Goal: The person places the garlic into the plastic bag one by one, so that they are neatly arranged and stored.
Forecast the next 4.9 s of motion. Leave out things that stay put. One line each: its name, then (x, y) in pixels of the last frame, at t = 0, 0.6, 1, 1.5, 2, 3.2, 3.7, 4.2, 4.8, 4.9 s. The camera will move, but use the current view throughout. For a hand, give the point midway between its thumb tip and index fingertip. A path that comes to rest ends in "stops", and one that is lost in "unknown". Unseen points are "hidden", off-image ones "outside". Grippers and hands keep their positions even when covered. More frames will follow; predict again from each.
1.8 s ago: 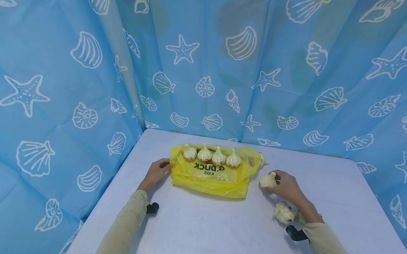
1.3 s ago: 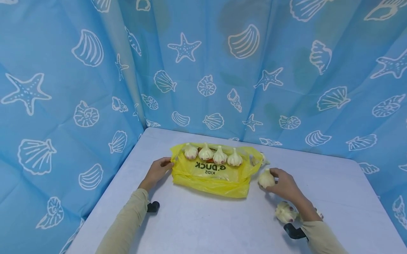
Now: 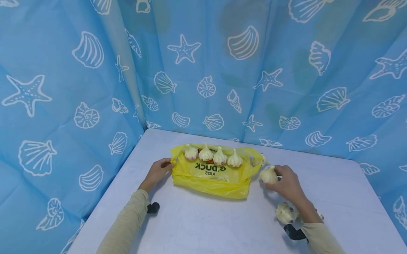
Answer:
white garlic bulb: (269, 176) (258, 156) (236, 149) (203, 147) (189, 159) (190, 167) stops
right hand: (269, 173) (259, 155) (237, 148) (206, 145) (192, 159) (193, 164) (194, 163) (195, 163) (199, 162) (206, 161)

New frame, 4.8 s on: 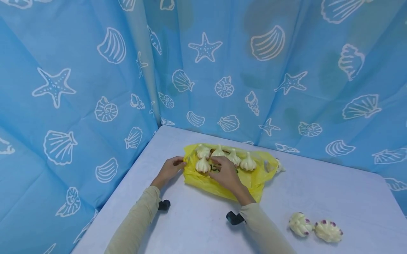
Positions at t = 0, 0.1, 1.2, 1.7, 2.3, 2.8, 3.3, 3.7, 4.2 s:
white garlic bulb: (328, 231) (328, 231) (328, 231) (328, 231) (328, 228) (320, 196) (315, 194) stops
right hand: (212, 163) (220, 163) (321, 187) unknown

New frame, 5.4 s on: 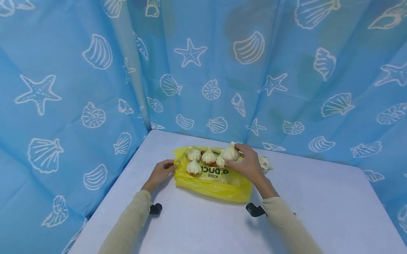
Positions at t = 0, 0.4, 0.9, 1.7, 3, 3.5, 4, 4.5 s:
white garlic bulb: (230, 153) (212, 164) (209, 170) stops
right hand: (231, 152) (214, 162) (210, 168) (210, 170) (259, 156) (269, 161) (269, 167) (276, 165)

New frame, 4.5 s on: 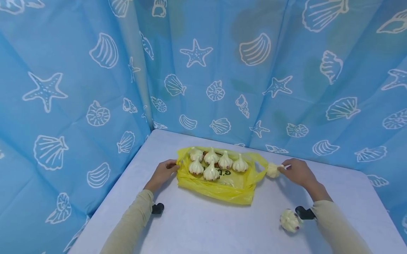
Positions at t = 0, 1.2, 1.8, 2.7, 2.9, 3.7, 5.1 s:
white garlic bulb: (272, 171) (277, 171) (281, 163) (244, 156) (235, 162) (227, 176) (227, 177)
right hand: (279, 167) (277, 169) (281, 162) (247, 155) (238, 160) (230, 174) (243, 170)

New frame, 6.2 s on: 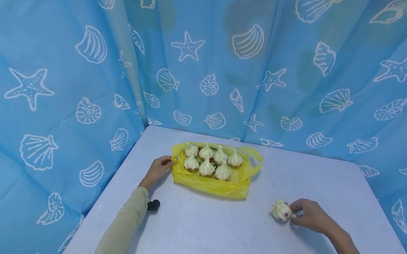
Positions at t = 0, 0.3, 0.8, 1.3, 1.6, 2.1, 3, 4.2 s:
white garlic bulb: (282, 210) (281, 206) (278, 193) (273, 188) (273, 188) (270, 172) (240, 168) hidden
right hand: (289, 212) (289, 210) (286, 188) (274, 185) (274, 185) (271, 169) (243, 167) unknown

